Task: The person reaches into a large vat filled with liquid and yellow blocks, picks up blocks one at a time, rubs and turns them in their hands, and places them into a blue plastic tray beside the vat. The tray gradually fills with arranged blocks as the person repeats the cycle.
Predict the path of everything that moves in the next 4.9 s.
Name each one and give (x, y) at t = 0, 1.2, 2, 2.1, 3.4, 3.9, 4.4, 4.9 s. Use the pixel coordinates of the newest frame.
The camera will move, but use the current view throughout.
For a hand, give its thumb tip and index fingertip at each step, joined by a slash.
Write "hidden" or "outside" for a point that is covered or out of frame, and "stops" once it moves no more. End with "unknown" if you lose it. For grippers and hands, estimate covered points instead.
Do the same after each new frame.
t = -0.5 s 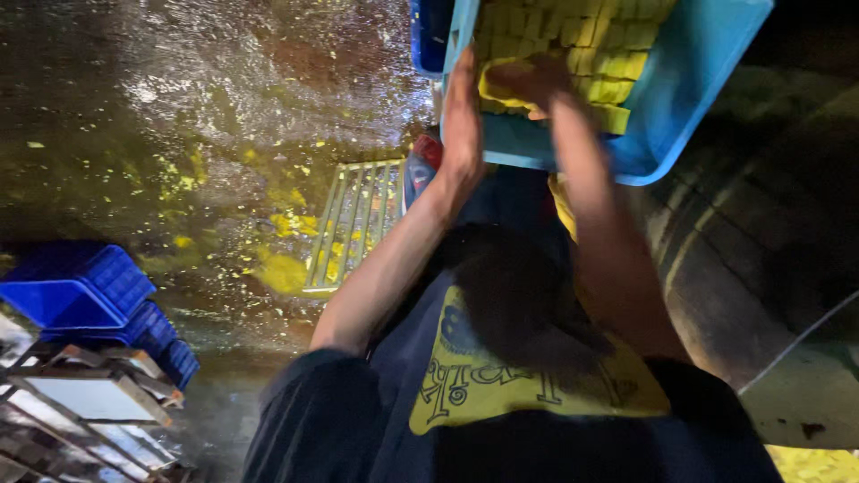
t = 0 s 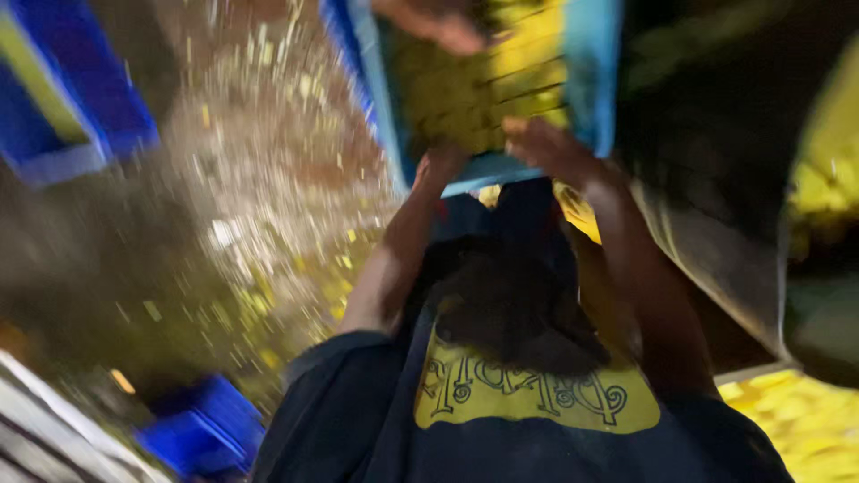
handful of yellow blocks: hidden hidden (790, 116) (790, 114) outside (673, 74) (545, 121) hidden
left hand: (464, 145)/(462, 133) (726, 111)/(748, 97) (779, 107)/(798, 85) (783, 109)/(802, 87) outside (649, 27)/outside (503, 83)/(551, 73) (433, 99)/(431, 87)
right hand: (509, 144)/(503, 119) (783, 134)/(790, 125) (816, 124)/(819, 130) (814, 124)/(817, 126) (696, 62)/(704, 39) (692, 109)/(712, 74) (539, 122)/(525, 99) (429, 106)/(434, 97)

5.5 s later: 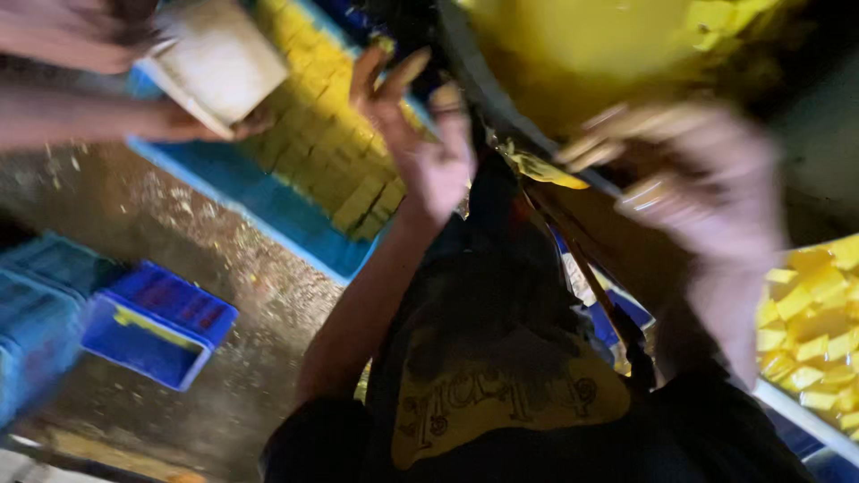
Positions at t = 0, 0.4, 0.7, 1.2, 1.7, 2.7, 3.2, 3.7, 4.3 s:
handful of yellow blocks: hidden hidden hidden (599, 35) hidden hidden hidden outside (380, 88)
left hand: (444, 101)/(419, 72) (608, 72)/(618, 48) (582, 82)/(580, 65) (623, 32)/(608, 34) outside outside unknown
right hand: (614, 184)/(612, 130) (607, 81)/(610, 63) (575, 88)/(582, 70) unknown

